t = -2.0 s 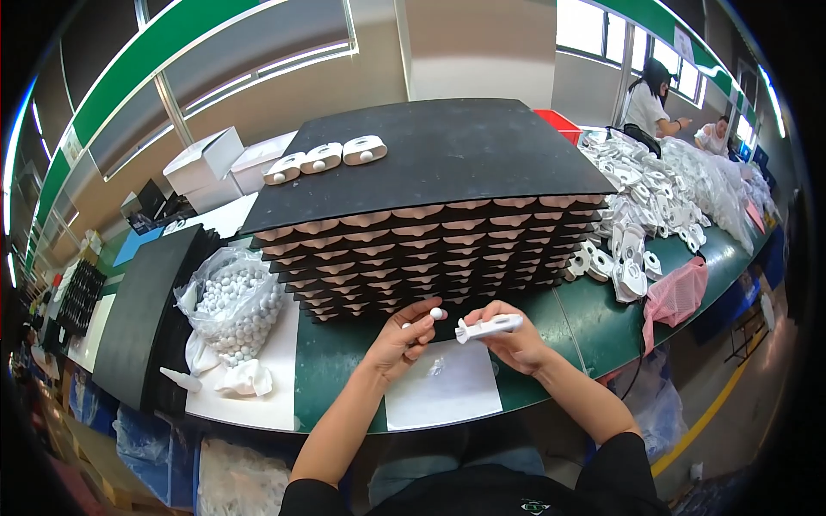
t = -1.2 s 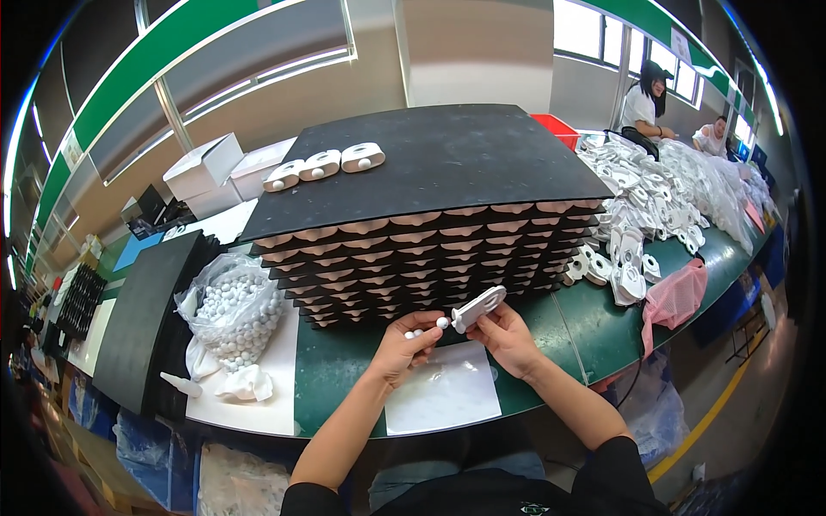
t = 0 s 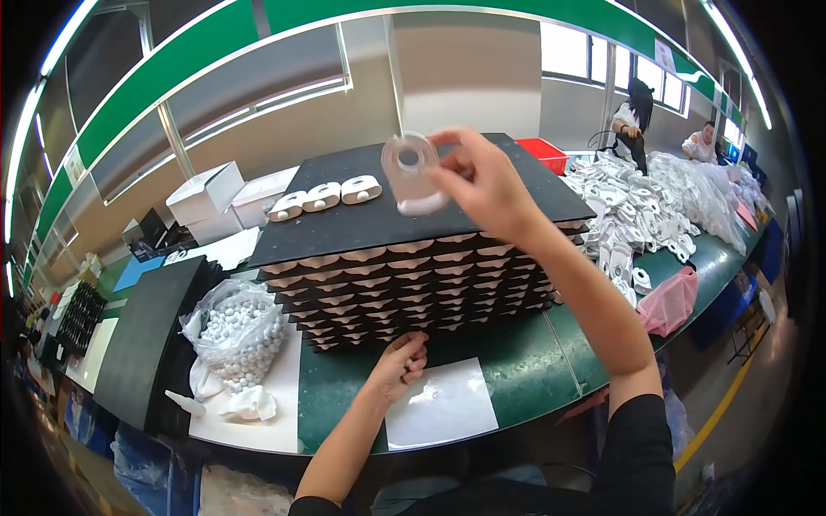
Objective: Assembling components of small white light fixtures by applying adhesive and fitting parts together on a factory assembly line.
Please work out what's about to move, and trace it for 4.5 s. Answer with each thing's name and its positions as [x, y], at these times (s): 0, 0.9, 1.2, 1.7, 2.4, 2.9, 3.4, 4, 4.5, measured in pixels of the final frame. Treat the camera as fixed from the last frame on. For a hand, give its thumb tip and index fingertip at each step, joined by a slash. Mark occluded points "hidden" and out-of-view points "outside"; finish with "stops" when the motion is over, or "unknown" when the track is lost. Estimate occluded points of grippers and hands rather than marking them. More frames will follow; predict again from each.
white plastic fixture housing: hidden hidden hidden [566, 315] [441, 380] [442, 378] [448, 382] [487, 355] [472, 373]
left hand: [425, 346]/[426, 340] [394, 322]/[404, 356] [408, 327]/[416, 345] [401, 333]/[410, 322] [404, 330]/[410, 324] [407, 331]/[412, 324] [413, 332]/[419, 325] [435, 351]/[439, 341] [441, 354]/[442, 341]
right hand: [442, 186]/[435, 167] [599, 206]/[601, 199] [570, 272]/[575, 260] [585, 315]/[574, 311] [453, 382]/[449, 377] [452, 378]/[450, 373] [456, 381]/[450, 376] [483, 362]/[484, 351] [483, 373]/[482, 366]

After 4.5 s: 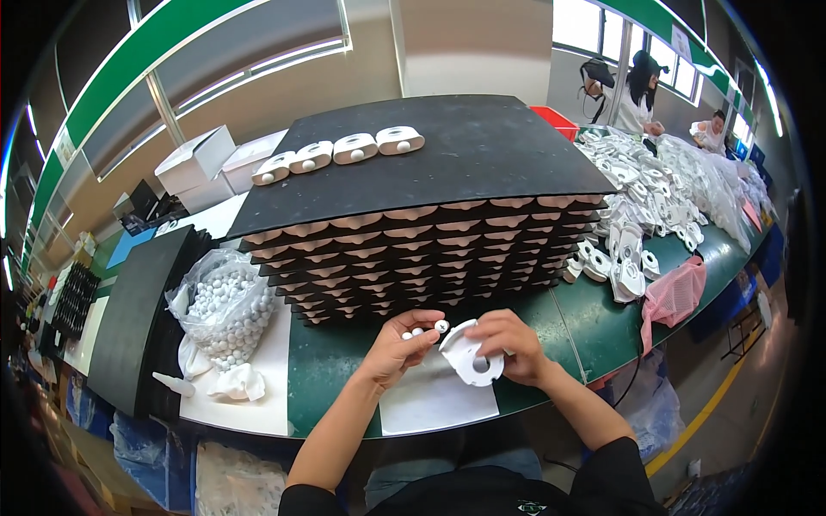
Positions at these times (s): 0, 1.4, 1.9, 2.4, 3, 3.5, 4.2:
white plastic fixture housing: [471, 355] [446, 112] [438, 136] stops
white glue bottle with blue label: [178, 386] [178, 386] [178, 386] [178, 386] [182, 383] [169, 375] [479, 328]
white glue bottle cap: [160, 377] [160, 377] [160, 377] [160, 377] [156, 382] [136, 383] [374, 289]
left hand: [439, 333]/[440, 318] [398, 307]/[413, 309] [355, 296]/[365, 293] [115, 374]/[97, 371] [147, 376]/[138, 375] [136, 379]/[138, 374] [372, 288]/[382, 289]
right hand: [484, 355]/[483, 349] [461, 110]/[464, 102] [467, 104]/[476, 105] [520, 333]/[516, 328] [520, 327]/[516, 320] [517, 322]/[514, 315] [472, 341]/[474, 317]

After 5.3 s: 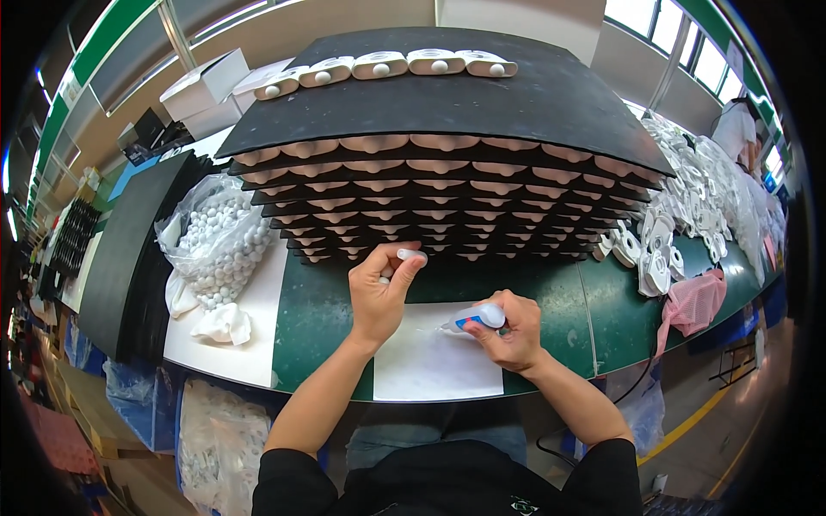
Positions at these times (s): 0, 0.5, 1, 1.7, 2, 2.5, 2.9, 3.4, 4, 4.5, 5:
white plastic fixture housing: hidden hidden hidden hidden hidden hidden hidden hidden hidden [597, 295] [550, 302]
white glue bottle with blue label: [480, 319] [474, 318] [492, 277] [481, 312] [374, 288] [165, 331] stops
white glue bottle cap: [410, 255] [423, 256] [415, 254] [445, 287] [330, 271] [146, 319] stops
handful of small white round knobs: hidden hidden hidden hidden hidden hidden hidden [309, 321] [440, 274] [444, 267] [440, 263]
left hand: [421, 258]/[416, 252] [429, 262]/[427, 248] [407, 246]/[406, 266] [453, 299]/[466, 286] [345, 280]/[349, 263] [159, 314]/[157, 324] [149, 316]/[134, 313] [325, 310]/[330, 285] [438, 259]/[448, 267] [441, 272]/[444, 265] [436, 267]/[441, 260]
right hand: [464, 328]/[482, 319] [459, 328]/[476, 320] [504, 283]/[504, 275] [490, 288]/[469, 326] [520, 264]/[486, 279] [515, 266]/[495, 276] [559, 276]/[547, 282] [627, 266]/[631, 250] [646, 248]/[647, 253] [614, 314]/[612, 306] [569, 310]/[569, 300]

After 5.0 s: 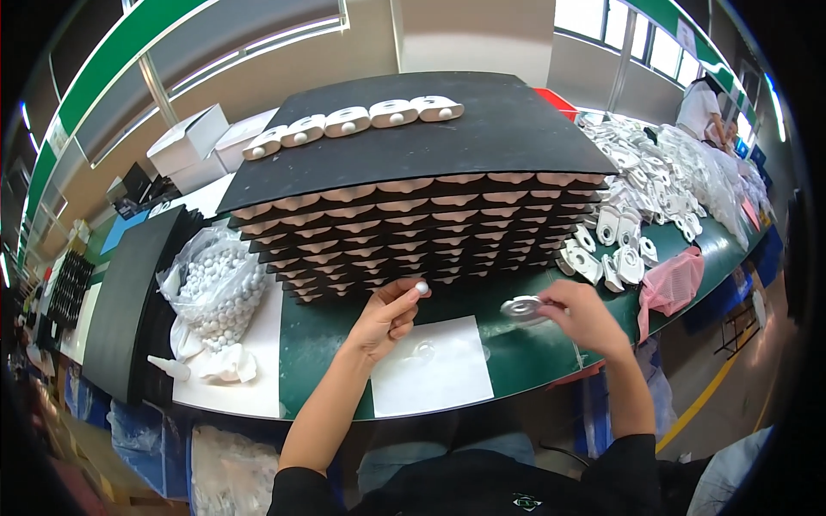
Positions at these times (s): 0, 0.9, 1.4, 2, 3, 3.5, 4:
white plastic fixture housing: [527, 310] [437, 352] [485, 302] [484, 298] [503, 75] [481, 105] [481, 105]
handful of small white round knobs: [421, 289] [419, 283] [435, 300] [444, 308] [393, 318] [396, 315] [402, 294]
left hand: [417, 292]/[421, 286] [414, 289]/[420, 280] [437, 308]/[434, 293] [446, 320]/[445, 300] [408, 281]/[418, 289] [407, 298]/[411, 286] [398, 276]/[413, 288]
right hand: [545, 314]/[544, 304] [455, 350]/[451, 342] [486, 307]/[480, 302] [489, 301]/[478, 296] [523, 75]/[525, 63] [508, 85]/[508, 92] [584, 269]/[596, 254]

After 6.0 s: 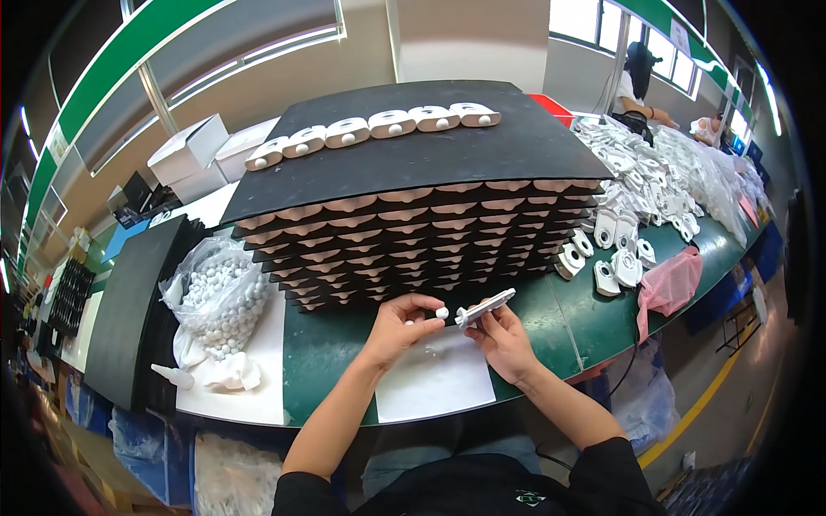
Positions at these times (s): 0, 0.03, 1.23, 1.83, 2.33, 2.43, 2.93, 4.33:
white plastic fixture housing: [485, 308] [485, 308] [473, 320] [533, 93] [515, 117] stops
white plastic fixture housing: hidden hidden hidden hidden hidden hidden [603, 229] [438, 356]
handful of small white round knobs: [413, 321] [414, 322] hidden [402, 317] [397, 325] [395, 327] [419, 301] [417, 288]
left hand: [443, 321]/[441, 304] [445, 325]/[444, 307] [451, 354]/[444, 342] [410, 298]/[417, 286] [403, 288]/[416, 292] [395, 283]/[415, 297] [417, 296]/[420, 295] [411, 292]/[419, 283]
right hand: [487, 312]/[478, 306] [488, 311]/[478, 305] [478, 327]/[471, 319] [542, 84]/[544, 82] [598, 146]/[599, 148] [591, 201]/[597, 195] [612, 231]/[612, 234] [454, 358]/[451, 348]

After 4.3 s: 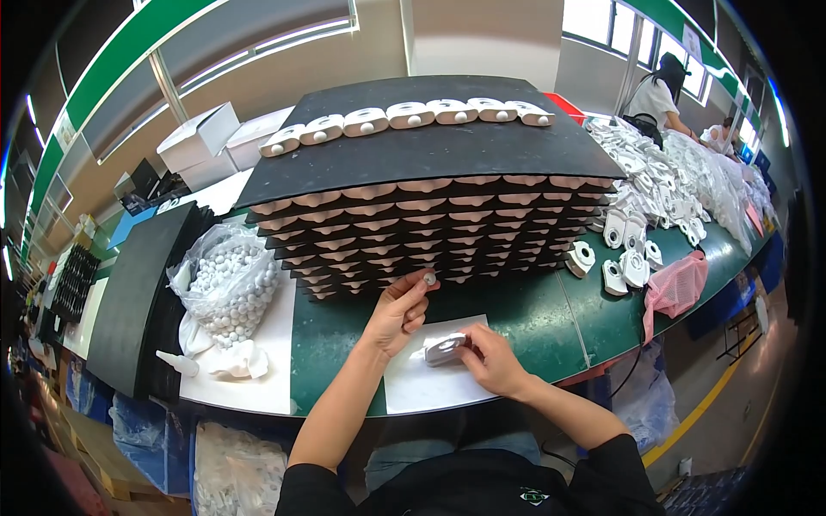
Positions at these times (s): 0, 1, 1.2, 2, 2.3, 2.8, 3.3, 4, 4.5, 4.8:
white plastic fixture housing: [447, 348] [491, 303] [485, 305] [575, 82] [561, 117] stops
white plastic fixture housing: [580, 258] [580, 258] [580, 258] [580, 258] [580, 258] [580, 258] [579, 302] [447, 338] [445, 347] [457, 333]
handful of small white round knobs: [429, 280] [457, 315] [445, 317] [402, 321] [405, 314] [417, 286] [432, 286] [427, 281] [429, 281] [435, 284]
left hand: [422, 284]/[430, 275] [459, 328]/[456, 310] [466, 339]/[459, 320] [409, 281]/[414, 286] [413, 295]/[418, 287] [409, 273]/[425, 285] [428, 291]/[432, 283] [423, 284]/[426, 279] [423, 285]/[428, 278] [432, 292]/[438, 279]
right hand: [462, 351]/[460, 340] [492, 308]/[485, 299] [489, 314]/[482, 304] [581, 81]/[585, 74] [568, 113]/[569, 122] [593, 217]/[598, 216] [571, 325]/[589, 314] [461, 345]/[460, 335] [461, 350]/[460, 341] [470, 336]/[470, 326]

